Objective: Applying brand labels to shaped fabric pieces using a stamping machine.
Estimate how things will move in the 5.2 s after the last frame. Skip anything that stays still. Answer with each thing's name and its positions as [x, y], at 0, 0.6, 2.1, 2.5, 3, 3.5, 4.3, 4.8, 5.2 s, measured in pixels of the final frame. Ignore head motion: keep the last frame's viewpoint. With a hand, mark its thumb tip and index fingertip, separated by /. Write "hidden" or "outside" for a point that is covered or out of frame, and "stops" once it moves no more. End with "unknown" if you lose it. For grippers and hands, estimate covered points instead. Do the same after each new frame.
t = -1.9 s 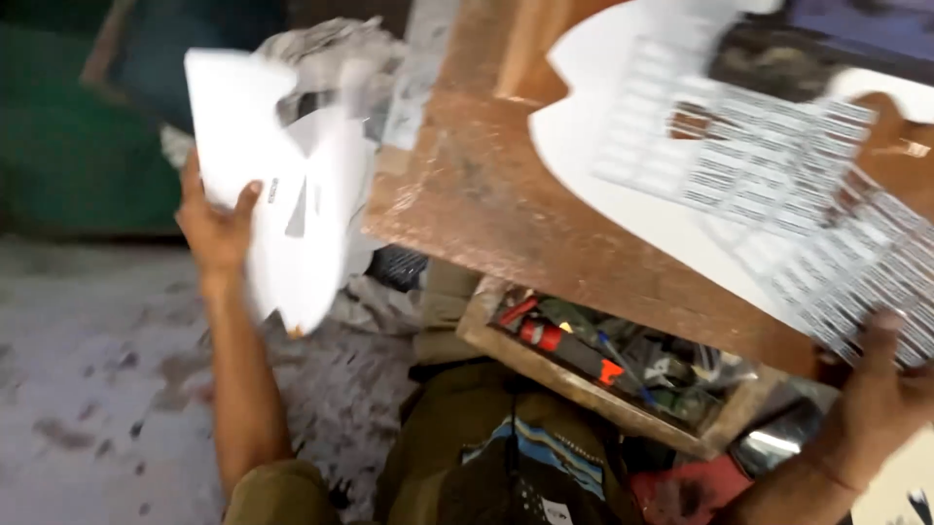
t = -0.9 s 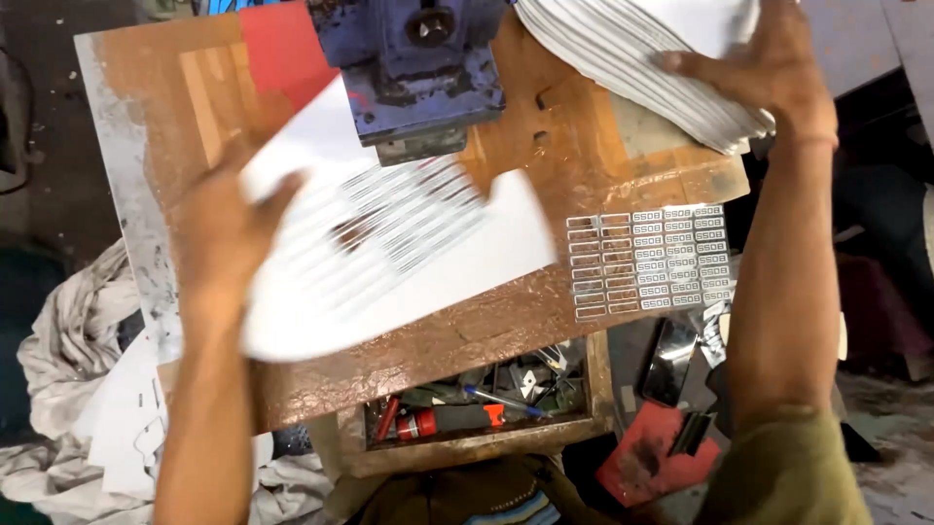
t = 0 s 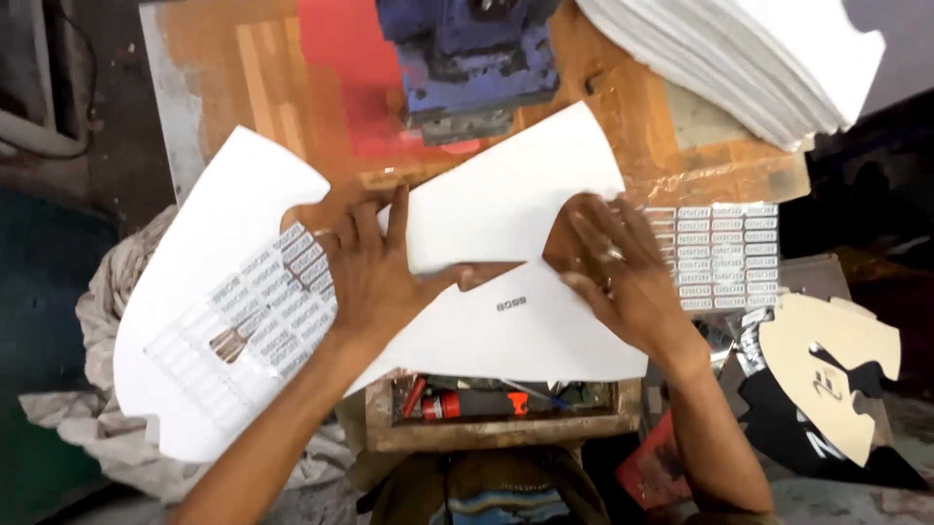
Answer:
white shaped fabric piece: [226, 306] [226, 306] [226, 306] [226, 306] [226, 306] [241, 323] [427, 302] [199, 386] [169, 367]
white shaped fabric piece: [489, 270] [478, 220] [453, 214] stops
clear BOSS label sheet: [700, 258] [700, 258] [459, 199] [455, 198] [458, 200] [463, 220] stops
clear BOSS label sheet: [248, 321] [248, 321] [248, 321] [248, 321] [248, 321] [251, 336] [396, 350] [612, 255] [653, 214]
left hand: [466, 270]/[397, 186] [448, 183]/[385, 104] [403, 226]/[401, 175] [405, 227]/[401, 178] [399, 229]/[403, 179] [192, 290]/[143, 267] [429, 252]/[380, 215] [120, 408]/[66, 400] [147, 306]/[98, 303]
right hand: [563, 286]/[576, 232] [552, 197]/[578, 134] [552, 186]/[550, 123] [549, 187]/[546, 124] [548, 187]/[550, 126] [583, 254]/[591, 215] [448, 427]/[427, 395] [677, 224]/[671, 226] [746, 228]/[730, 226]

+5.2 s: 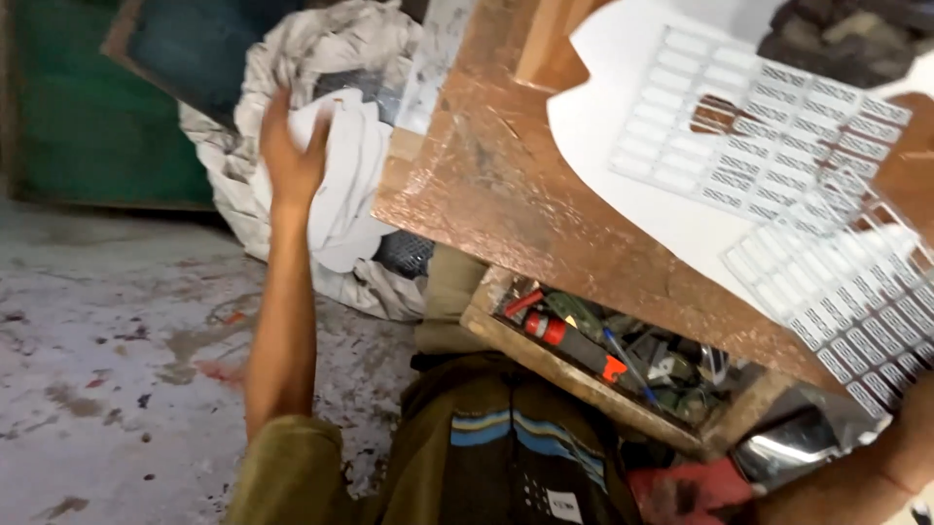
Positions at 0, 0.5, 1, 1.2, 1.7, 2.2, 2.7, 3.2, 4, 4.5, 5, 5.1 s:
white shaped fabric piece: [333, 182] [354, 197] stops
white shaped fabric piece: [693, 146] [686, 172] [467, 203] [467, 172] stops
white shaped fabric piece: outside outside outside outside [754, 264] [729, 187] [704, 178] stops
clear BOSS label sheet: [752, 134] [720, 164] [455, 210] [451, 191] stops
clear BOSS label sheet: [839, 292] outside outside outside outside outside outside [712, 197] [742, 149] [741, 148] [749, 152] [736, 148]
left hand: [325, 115]/[288, 89] [673, 55]/[663, 14] [433, 127]/[405, 61] [589, 156]/[590, 58] [671, 241]/[658, 115] [694, 132]/[676, 14] [651, 174]/[664, 90] [638, 171]/[668, 86] [636, 163]/[675, 93] [625, 168]/[675, 90] [643, 167]/[687, 96] [621, 156]/[665, 79]
right hand: outside/[920, 351] outside outside outside [776, 299]/[841, 234] [803, 192]/[865, 135] outside [793, 228]/[829, 183] [825, 185]/[886, 136] [824, 183]/[886, 133] [832, 186]/[883, 136] [820, 195]/[835, 181]

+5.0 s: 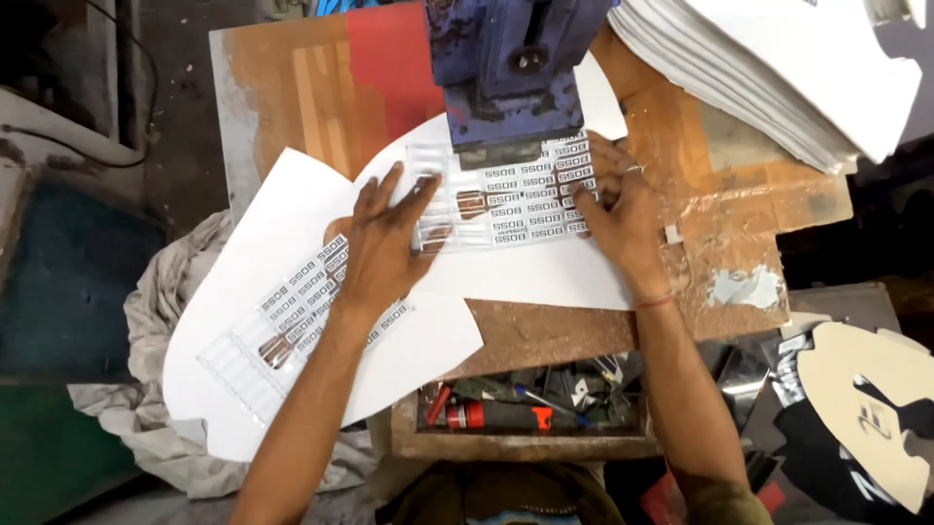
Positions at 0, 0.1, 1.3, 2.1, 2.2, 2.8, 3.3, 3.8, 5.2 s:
white shaped fabric piece: [285, 321] [285, 321] [449, 303] [145, 404] stops
white shaped fabric piece: [489, 222] [489, 222] [489, 222] [489, 222] [489, 222] [360, 273] [281, 310] stops
white shaped fabric piece: [810, 58] [810, 58] hidden hidden hidden [816, 31] [541, 239] [504, 213] [491, 219]
clear BOSS label sheet: [296, 328] [296, 328] [416, 399] [647, 241] [658, 251] [737, 297] [737, 297] [737, 297] [500, 192]
clear BOSS label sheet: [501, 194] [499, 191] [472, 184] [472, 184] [472, 184] [379, 254] [300, 317] stops
left hand: [442, 235]/[435, 177] [422, 234]/[416, 170] [450, 254]/[401, 211] [212, 302]/[160, 292] [301, 186]/[242, 154] [301, 241]/[260, 220] [350, 202]/[399, 164] [465, 185]/[415, 106] [451, 220]/[405, 153]
right hand: [574, 188]/[583, 141] [575, 196]/[582, 180] [495, 418]/[485, 400] [741, 231]/[733, 234] [757, 243]/[762, 256] [774, 93]/[839, 20] [613, 353]/[571, 313] [550, 194]/[562, 133] [572, 191]/[586, 136]

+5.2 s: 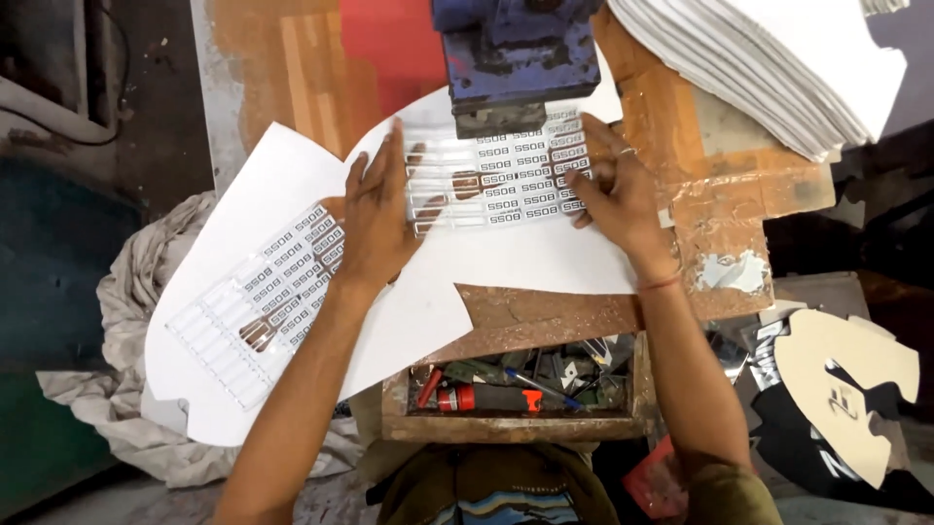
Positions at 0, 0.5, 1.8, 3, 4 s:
white shaped fabric piece: [266, 299] [266, 299] [266, 299] [456, 288] [161, 374]
clear BOSS label sheet: [496, 175] [497, 171] [497, 175] [285, 311] [285, 311]
clear BOSS label sheet: [270, 306] [270, 306] [270, 306] [405, 402] [665, 249]
left hand: [444, 204]/[397, 132] [426, 210]/[429, 144] [414, 215]/[429, 147] [444, 229]/[405, 205] [331, 169]/[285, 127]
right hand: [569, 176]/[585, 119] [575, 177]/[590, 119] [572, 178]/[589, 126] [476, 446]/[455, 432] [745, 234]/[745, 225]

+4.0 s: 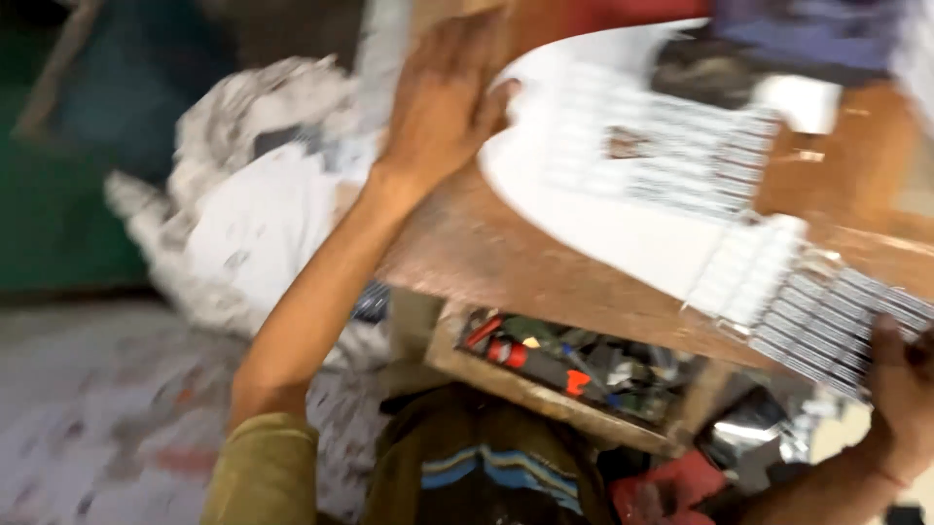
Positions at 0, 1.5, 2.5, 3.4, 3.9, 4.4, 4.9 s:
white shaped fabric piece: hidden [629, 269] [614, 183] stops
clear BOSS label sheet: [810, 306] [876, 361] [876, 361] [649, 185] [658, 153] [649, 146] [644, 145]
left hand: [500, 80]/[479, 12] [608, 248]/[590, 137] [642, 129]/[618, 47] [607, 182]/[612, 87] [581, 166]/[619, 100] stops
right hand: [887, 323]/[888, 312] [716, 309]/[734, 273] [843, 335]/[914, 327] [743, 195]/[771, 147] [747, 169]/[790, 130] [756, 172]/[799, 127] [757, 170]/[798, 127]

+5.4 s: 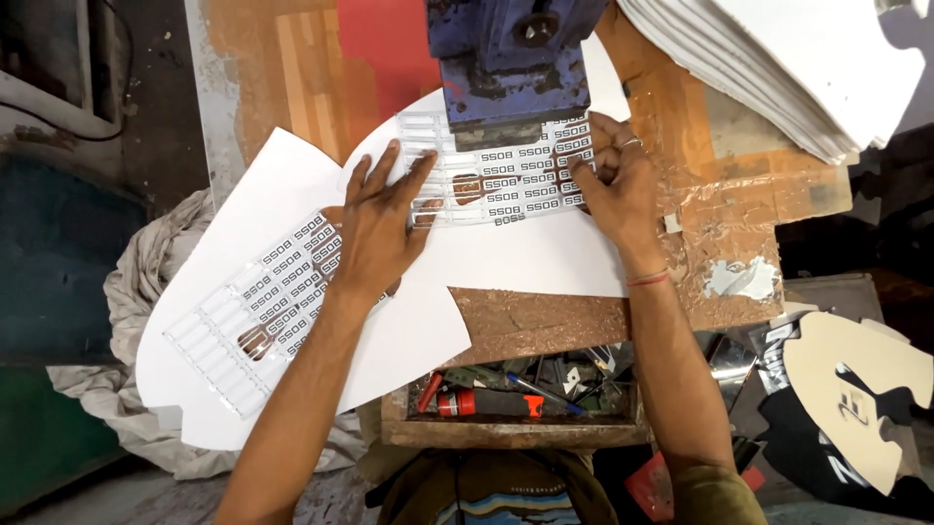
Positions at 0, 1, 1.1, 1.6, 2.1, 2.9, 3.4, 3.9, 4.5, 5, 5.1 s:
white shaped fabric piece: [266, 306] [433, 299] [436, 295] [438, 295] [210, 358] [233, 366] [233, 366] [233, 366] hidden hidden hidden
white shaped fabric piece: [485, 207] [485, 207] [485, 207] [485, 207] [485, 207] [488, 194] [490, 208] [363, 229] [267, 301] stops
white shaped fabric piece: [817, 51] [817, 51] [817, 51] [817, 51] [817, 51] [817, 51] [786, 33] [811, 14] [522, 265] [509, 202] [512, 197]
clear BOSS label sheet: [271, 316] [443, 295] [446, 295] [479, 379] [651, 219] [736, 268] stops
clear BOSS label sheet: [496, 169] [552, 129] [552, 129] [552, 129] [552, 129] [515, 152] [501, 166] [356, 207] [274, 289] stops
left hand: [430, 211]/[431, 152] [421, 237]/[389, 198] [425, 227]/[392, 191] [419, 237]/[386, 207] [177, 412]/[124, 417] [474, 164]/[457, 114] [439, 205]/[419, 158] [305, 243]/[270, 199] [434, 221]/[426, 177] [471, 169]/[421, 88] [473, 168]/[423, 87]
right hand: [579, 165]/[594, 117] [493, 271]/[507, 217] [493, 258]/[503, 214] [592, 337]/[568, 327] [739, 230]/[716, 228] [779, 88]/outside [754, 81]/[798, 40] [805, 50]/[827, 32] [572, 388]/[563, 293] [552, 183]/[572, 119] [562, 178]/[588, 117]

